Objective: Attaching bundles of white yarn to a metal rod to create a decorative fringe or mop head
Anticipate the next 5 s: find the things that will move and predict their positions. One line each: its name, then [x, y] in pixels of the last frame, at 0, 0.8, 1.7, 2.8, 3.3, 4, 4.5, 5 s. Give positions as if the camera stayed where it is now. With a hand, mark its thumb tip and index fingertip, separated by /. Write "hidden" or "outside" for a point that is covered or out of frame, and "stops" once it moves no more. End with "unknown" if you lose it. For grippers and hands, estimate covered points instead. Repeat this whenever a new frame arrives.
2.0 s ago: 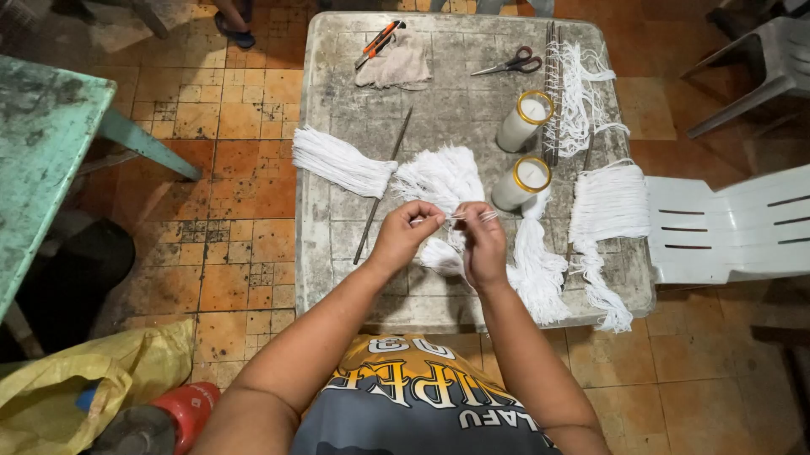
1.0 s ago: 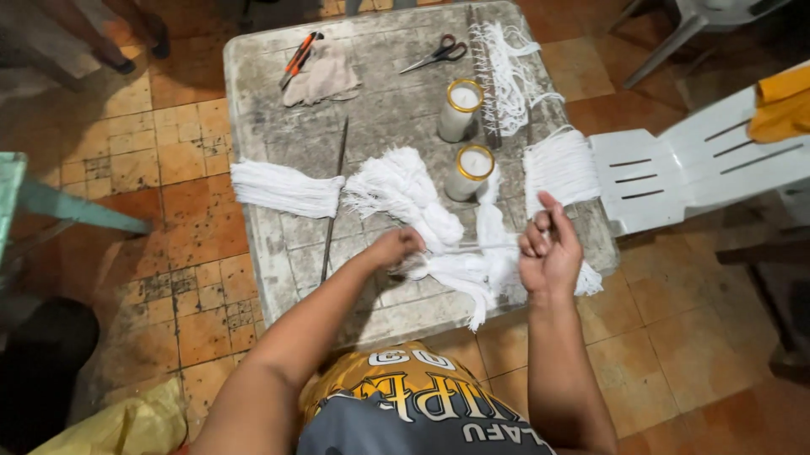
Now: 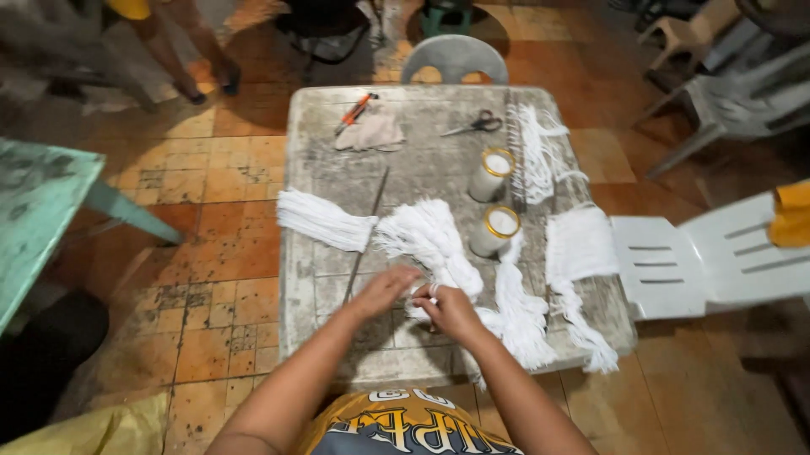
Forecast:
white yarn strands: [425, 292] [380, 306] [394, 307] [356, 332] [376, 289] [398, 290] [380, 297] [368, 302]
left hand: [411, 276]/[421, 277] [316, 312]/[317, 317] [346, 306]/[345, 307] [317, 360]/[311, 360] [337, 307]/[341, 315] [352, 291]/[352, 292] [324, 309]/[322, 313] [319, 321]/[316, 320]
right hand: [415, 301]/[412, 298] [421, 293]/[427, 298] [427, 286]/[427, 292] [382, 317]/[382, 319] [406, 270]/[408, 273] [431, 278]/[431, 279] [414, 276]/[415, 280] [396, 283]/[398, 288]

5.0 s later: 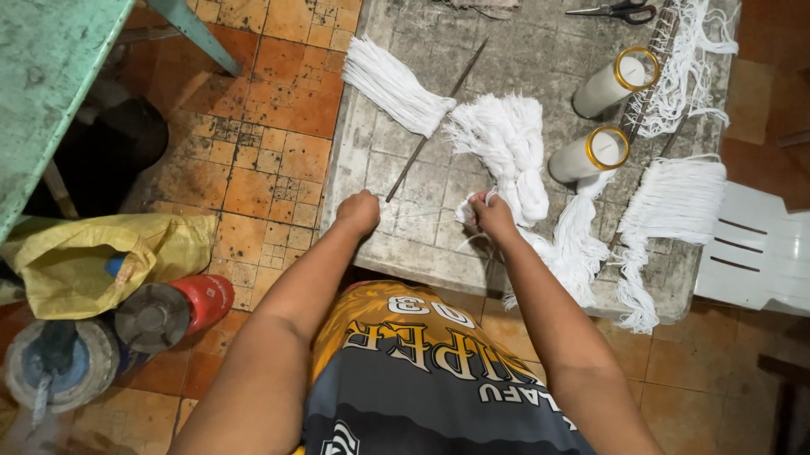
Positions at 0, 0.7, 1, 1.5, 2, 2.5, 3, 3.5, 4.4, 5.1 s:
white yarn strands: [433, 209] [446, 173] [479, 153] [498, 156] [497, 154] [518, 155] [521, 155] [517, 159] [589, 228] [459, 159]
left hand: [376, 212]/[371, 209] [378, 198]/[368, 180] [468, 127]/[483, 138] [488, 158]/[485, 152] [493, 143]/[490, 134] [508, 152]/[507, 148] [511, 147]/[511, 138] [515, 142]/[518, 134] [501, 207]/[499, 205] [391, 80]/[396, 82]
right hand: [471, 198]/[471, 203] [479, 157]/[479, 151] [461, 157]/[465, 152] [498, 153]/[498, 151] [495, 154]/[493, 154] [513, 150]/[511, 150] [530, 143]/[526, 147] [500, 189]/[490, 187] [585, 219]/[599, 209] [504, 263]/[526, 232]

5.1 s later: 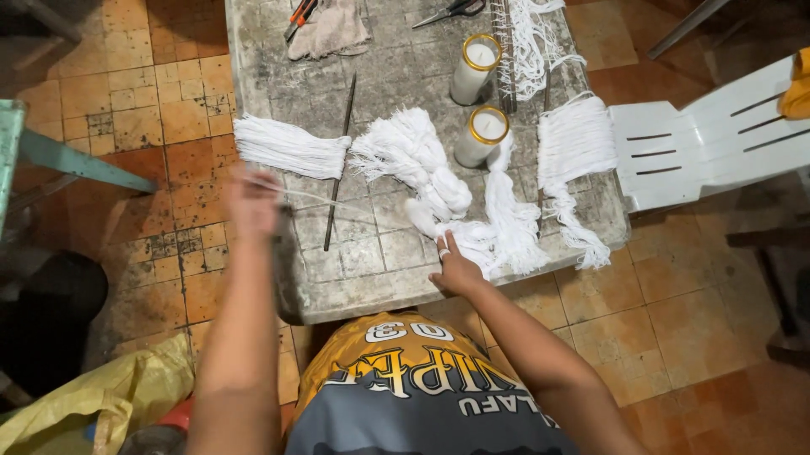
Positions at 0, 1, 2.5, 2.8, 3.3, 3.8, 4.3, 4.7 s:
white yarn strands: [342, 206] [395, 220] [382, 254] [364, 263] [377, 255] [327, 264] [333, 265] [351, 245]
left hand: [244, 166]/[249, 166] [372, 204]/[372, 200] [332, 259]/[330, 266] [297, 270]/[296, 269] [321, 259]/[323, 260] [287, 284]/[285, 287] [288, 274]/[287, 278] [275, 262]/[278, 260]
right hand: [428, 279]/[439, 241] [413, 211]/[405, 210] [416, 235]/[413, 236] [414, 243]/[412, 244] [406, 234]/[404, 235] [359, 248]/[361, 248] [358, 249]/[360, 249] [391, 229]/[391, 226]

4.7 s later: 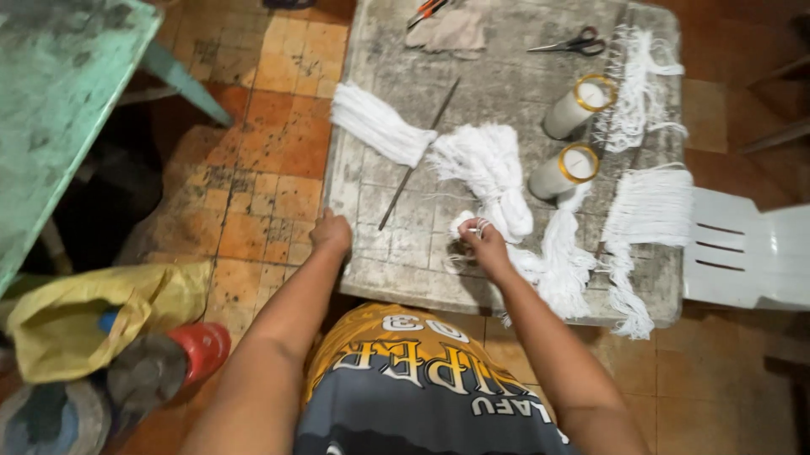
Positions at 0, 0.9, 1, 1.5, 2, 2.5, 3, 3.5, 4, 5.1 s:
white yarn strands: [415, 234] [473, 235] [475, 236] [479, 228] [490, 223] [490, 213] [484, 213] [518, 240] [562, 283] [457, 233]
left hand: [340, 225]/[341, 224] [461, 238]/[460, 233] [465, 238]/[462, 235] [481, 219]/[478, 210] [482, 224]/[480, 218] [485, 210]/[484, 203] [486, 204]/[486, 197] [481, 247]/[479, 247] [487, 200]/[485, 199] [436, 208]/[439, 204]
right hand: [461, 231]/[461, 228] [461, 233]/[464, 227] [468, 233]/[471, 228] [479, 225]/[479, 221] [493, 216]/[491, 215] [489, 209]/[493, 207] [490, 221]/[487, 194] [585, 205]/[564, 192] [561, 273]/[559, 260] [469, 249]/[465, 247]

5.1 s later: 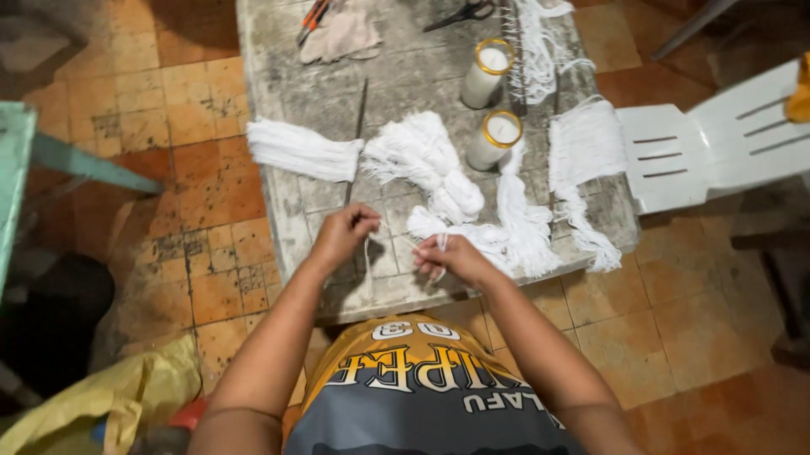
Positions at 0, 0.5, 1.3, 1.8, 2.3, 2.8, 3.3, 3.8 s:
white yarn strands: [405, 240] [406, 239] [411, 241] [421, 241] [447, 219] [425, 234] [389, 266] [400, 258]
left hand: [377, 224]/[379, 218] [394, 235]/[403, 233] [403, 236]/[403, 230] [215, 245]/[216, 244] [390, 163]/[387, 161] [422, 243]/[431, 243] [305, 277]/[301, 280] [339, 261]/[337, 262]
right hand: [421, 253]/[418, 251] [405, 236]/[402, 234] [413, 237]/[411, 237] [617, 215]/[609, 225] [480, 243]/[475, 243] [414, 238]/[413, 236] [431, 237]/[430, 238] [427, 236]/[425, 237]

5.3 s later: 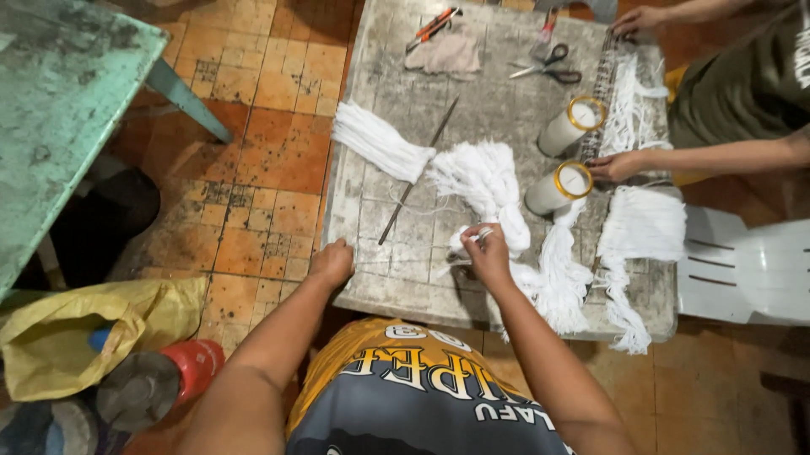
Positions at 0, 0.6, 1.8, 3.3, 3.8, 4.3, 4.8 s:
white yarn strands: [424, 254] [459, 248] [475, 236] [497, 243] [610, 250] [511, 239] [466, 243]
left hand: [352, 265]/[349, 259] [452, 254]/[453, 241] [462, 232]/[460, 227] [493, 235]/[497, 224] [430, 223]/[433, 219] [422, 218]/[418, 212] [411, 240]/[408, 238]
right hand: [464, 237]/[466, 234] [448, 249]/[448, 247] [471, 235]/[483, 223] [459, 270]/[456, 238] [627, 236]/[622, 211] [488, 245]/[486, 222] [447, 257]/[445, 253]

